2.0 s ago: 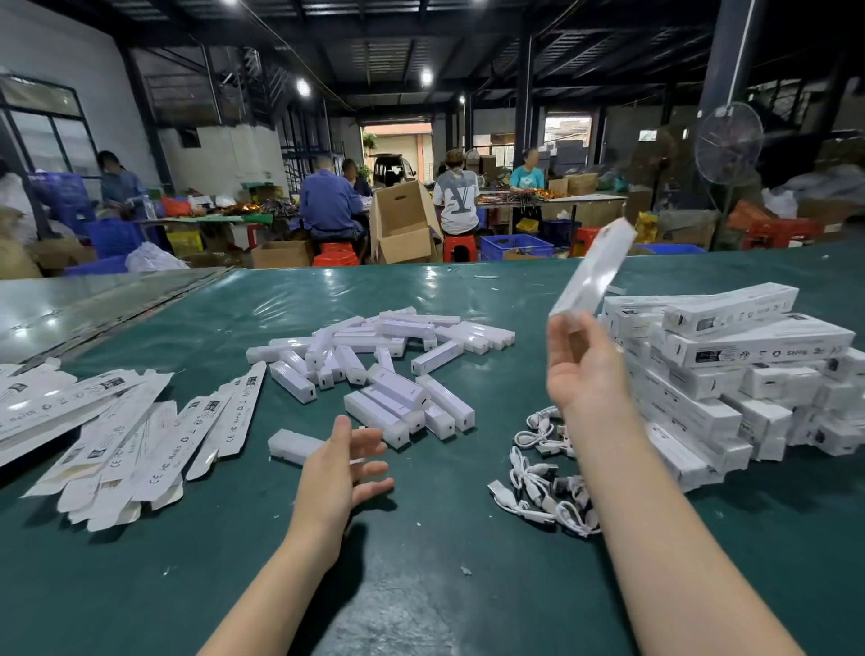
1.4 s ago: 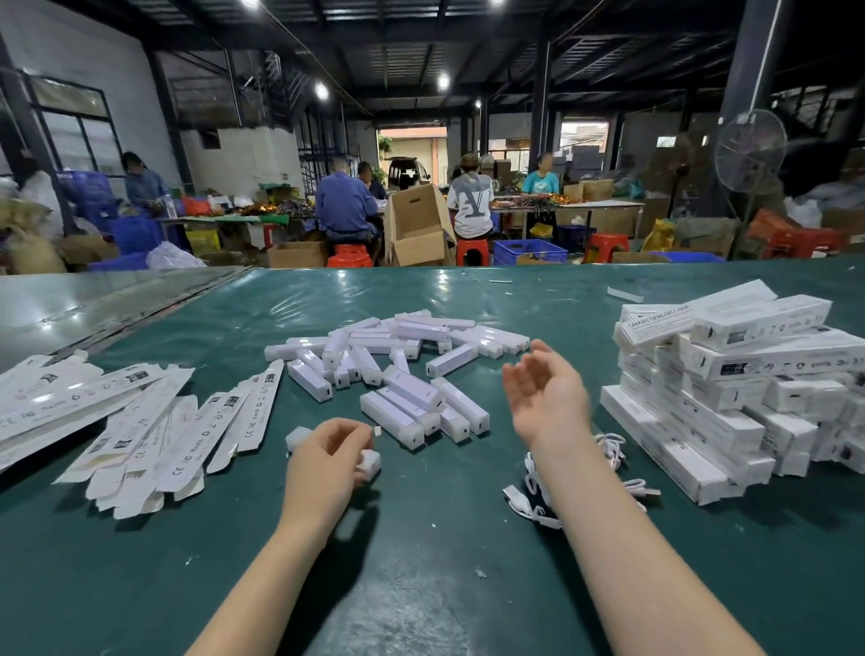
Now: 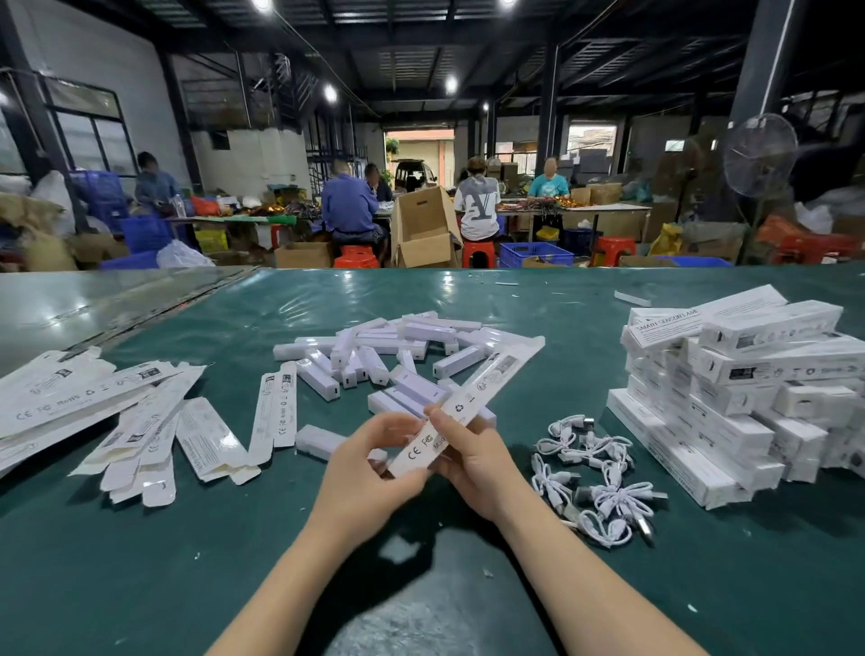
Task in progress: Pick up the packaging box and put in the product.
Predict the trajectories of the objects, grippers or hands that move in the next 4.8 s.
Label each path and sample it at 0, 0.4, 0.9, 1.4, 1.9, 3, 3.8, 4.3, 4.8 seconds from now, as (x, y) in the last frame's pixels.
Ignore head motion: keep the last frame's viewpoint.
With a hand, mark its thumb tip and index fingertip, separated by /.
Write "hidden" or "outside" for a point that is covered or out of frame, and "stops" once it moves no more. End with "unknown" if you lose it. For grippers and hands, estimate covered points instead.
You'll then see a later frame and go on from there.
white printed lamp box: (466, 404) (487, 403) (484, 406) (479, 410) (484, 405) (481, 401) (503, 406) (354, 464) (363, 475)
white bar lamp: (337, 449) (337, 449) (337, 449) (337, 449) (337, 449) (337, 449) (337, 449) (355, 444) (367, 441)
left hand: (427, 474)/(427, 431) (418, 457)/(402, 449) (393, 444)/(378, 427) (424, 459)/(406, 454) (449, 474)/(437, 467) (390, 434)/(392, 437) (435, 449)/(423, 385) (310, 422)/(319, 429) (321, 407)/(340, 419)
right hand: (424, 414)/(421, 415) (447, 399)/(449, 398) (441, 400)/(439, 394) (434, 412)/(437, 403) (438, 407)/(438, 398) (437, 407)/(419, 417) (457, 399)/(433, 393) (347, 491)/(351, 440) (374, 464)/(376, 451)

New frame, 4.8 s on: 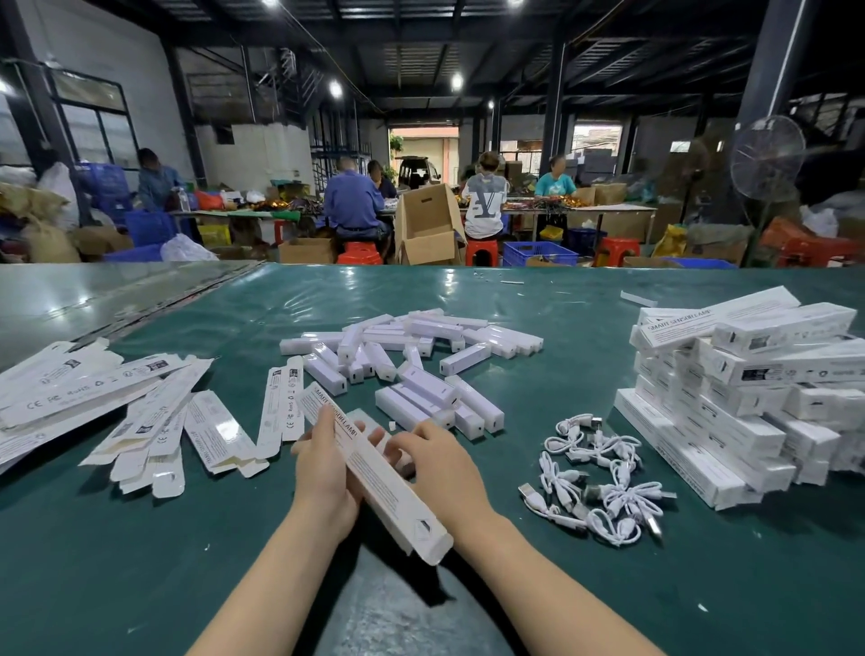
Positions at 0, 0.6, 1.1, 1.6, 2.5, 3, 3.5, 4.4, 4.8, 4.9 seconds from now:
white printed lamp box: (372, 469) (343, 438) (312, 411) (301, 426) (293, 426) (318, 417) (317, 424) stops
white bar lamp: (403, 410) (420, 421) (442, 382) (430, 395) (428, 417) (425, 409) hidden hidden hidden hidden
white bar lamp: (378, 436) (387, 439) (397, 444) stops
coiled white USB cable: (562, 482) (562, 482) (562, 482) (562, 482) (562, 482) (562, 482) (562, 482) (471, 398) (431, 418) (428, 418)
left hand: (330, 401)/(349, 413) (313, 413)/(341, 407) (327, 407)/(325, 375) (300, 393)/(294, 405) (304, 391)/(296, 395) (341, 394)/(338, 396) (349, 406)/(355, 408) (341, 402)/(352, 406) stops
right hand: (382, 459)/(384, 446) (444, 436)/(440, 430) (451, 416)/(460, 391) (465, 392)/(448, 398) (463, 398)/(477, 419) (440, 399)/(446, 409) (451, 431)/(422, 410) (465, 397)/(462, 399) (426, 424)/(440, 425) (423, 427)/(437, 426)

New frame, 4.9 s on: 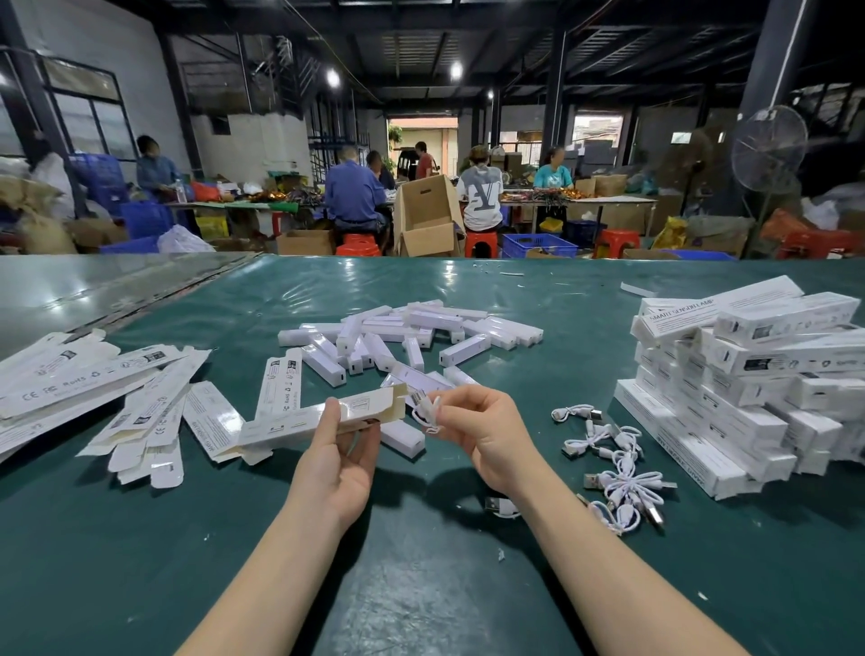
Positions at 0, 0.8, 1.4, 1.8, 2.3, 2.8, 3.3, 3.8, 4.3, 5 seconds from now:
white printed lamp box: (320, 421) (329, 415) (331, 419) (328, 413) (318, 406) (325, 404) (314, 425) (309, 430) (325, 424) (325, 422)
left hand: (342, 394)/(351, 397) (374, 402)/(371, 399) (374, 404)/(375, 402) (368, 400)/(367, 397) (350, 389)/(342, 391) (368, 391)/(352, 384) (345, 393)/(351, 397) (338, 394)/(345, 399) (359, 395)/(370, 399) (357, 398)/(361, 391)
right hand: (422, 419)/(436, 417) (421, 422)/(431, 413) (423, 428)/(431, 401) (424, 410)/(430, 400) (420, 412)/(427, 403) (422, 405)/(429, 398) (435, 404)/(441, 378) (429, 394)/(434, 383) (429, 398)/(432, 380) (398, 407)/(395, 391)

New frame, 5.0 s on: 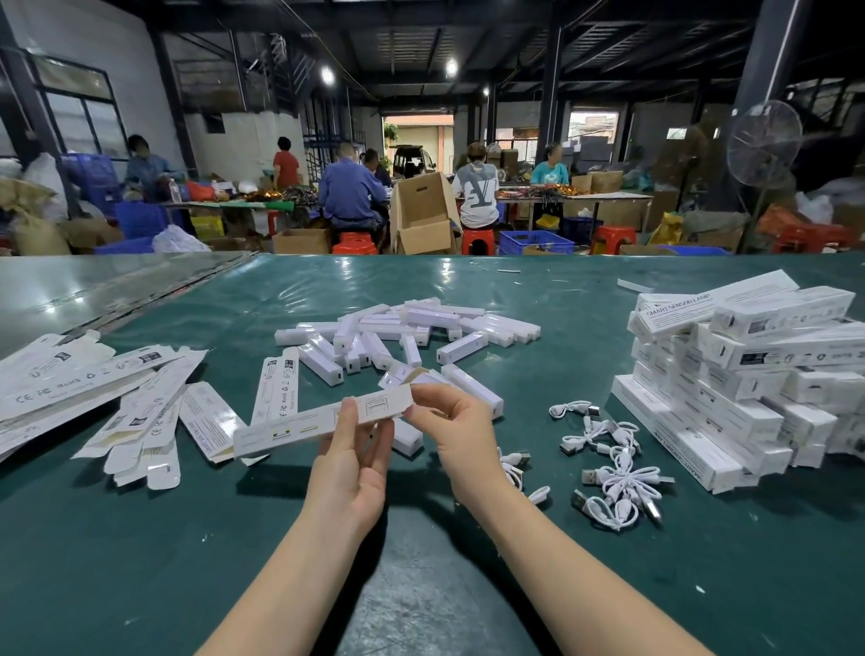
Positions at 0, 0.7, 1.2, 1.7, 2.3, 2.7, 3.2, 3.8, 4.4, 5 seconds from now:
white printed lamp box: (323, 421) (329, 408) (288, 396) (314, 398) (329, 398) (327, 399) (323, 409) (299, 431) (467, 304) (688, 292)
left hand: (354, 396)/(358, 389) (376, 398)/(372, 390) (346, 384)/(331, 388) (358, 390)/(367, 396) (381, 395)/(379, 390) (387, 397)/(381, 393) (390, 401)/(387, 396) (362, 397)/(372, 393) (348, 386)/(370, 407) (359, 394)/(381, 418)
right hand: (396, 405)/(392, 388) (427, 410)/(426, 383) (373, 439)/(372, 410) (399, 411)/(417, 424) (419, 399)/(431, 400) (419, 399)/(424, 403) (422, 393)/(418, 395) (361, 437)/(369, 373) (476, 352)/(472, 358) (634, 323)/(643, 321)

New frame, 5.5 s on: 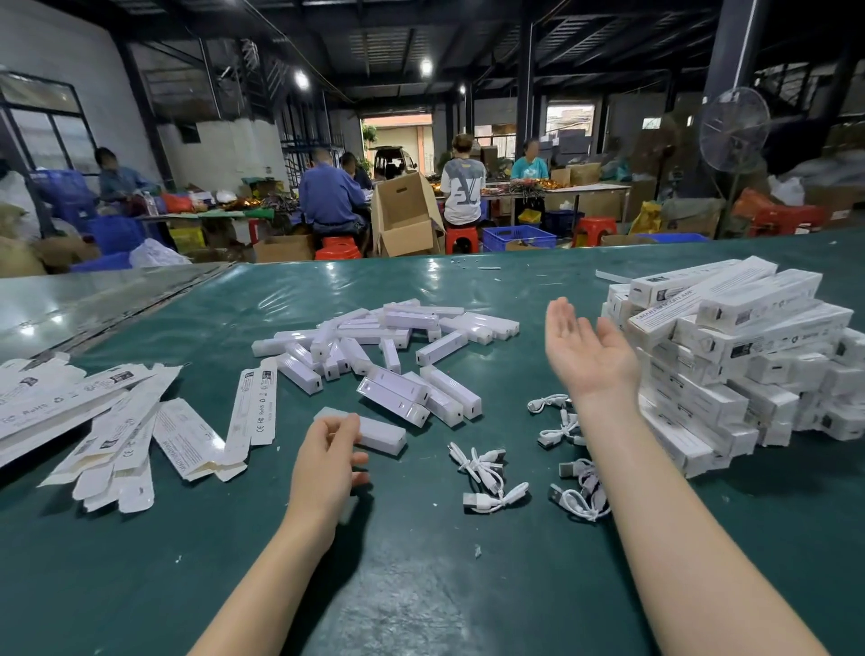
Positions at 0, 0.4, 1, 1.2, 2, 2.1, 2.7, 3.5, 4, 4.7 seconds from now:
white printed lamp box: (253, 407) (252, 402) (280, 406) (289, 392) (475, 376) (464, 379) (475, 379) (472, 383) (471, 383) (485, 378)
left hand: (350, 414)/(359, 427) (316, 450)/(297, 422) (289, 440)/(275, 429) (285, 408)/(283, 390) (359, 439)/(358, 428) (379, 441)/(374, 423) (387, 435)/(386, 425) (390, 428)/(369, 404) (384, 429)/(376, 437) (374, 414)/(385, 400)
right hand: (590, 315)/(571, 306) (397, 426)/(389, 403) (388, 435)/(383, 418) (392, 413)/(393, 418) (446, 376)/(442, 373) (438, 378)/(433, 378) (438, 374)/(438, 386) (427, 379)/(425, 393) (439, 378)/(427, 396) (449, 367)/(432, 373)

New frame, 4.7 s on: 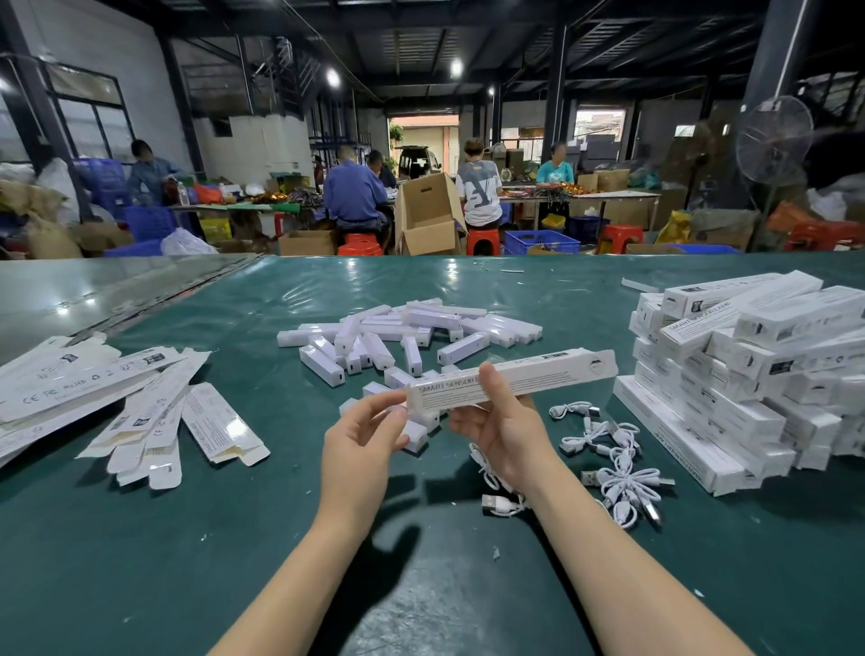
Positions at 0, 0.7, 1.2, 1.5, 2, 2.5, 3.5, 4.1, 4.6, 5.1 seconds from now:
white printed lamp box: (511, 380) (373, 373) (338, 421) (367, 390) (324, 401) (287, 391) (256, 430) (258, 421) (274, 388) (264, 414)
white bar lamp: (391, 426) (391, 426) (399, 434) (403, 438) (408, 443) (396, 455) stops
white bar lamp: (396, 401) (396, 401) (396, 401) (396, 401) (396, 401) (421, 408) (396, 423) (391, 418) (400, 415) (394, 398)
left hand: (397, 409)/(410, 396) (327, 384)/(327, 386) (280, 379)/(286, 383) (404, 419)/(402, 402) (356, 400)/(372, 395) (295, 388)/(329, 389) (273, 395)/(310, 406) (307, 381)/(315, 401) (353, 382)/(348, 383) (384, 393)/(358, 378)
right hand: (474, 367)/(455, 372) (367, 478)/(370, 434) (407, 446)/(422, 432) (400, 454)/(404, 408) (394, 433)/(412, 424) (448, 402)/(453, 384) (433, 444)/(431, 413) (420, 444)/(430, 416) (414, 433)/(422, 404) (425, 393)/(418, 390)

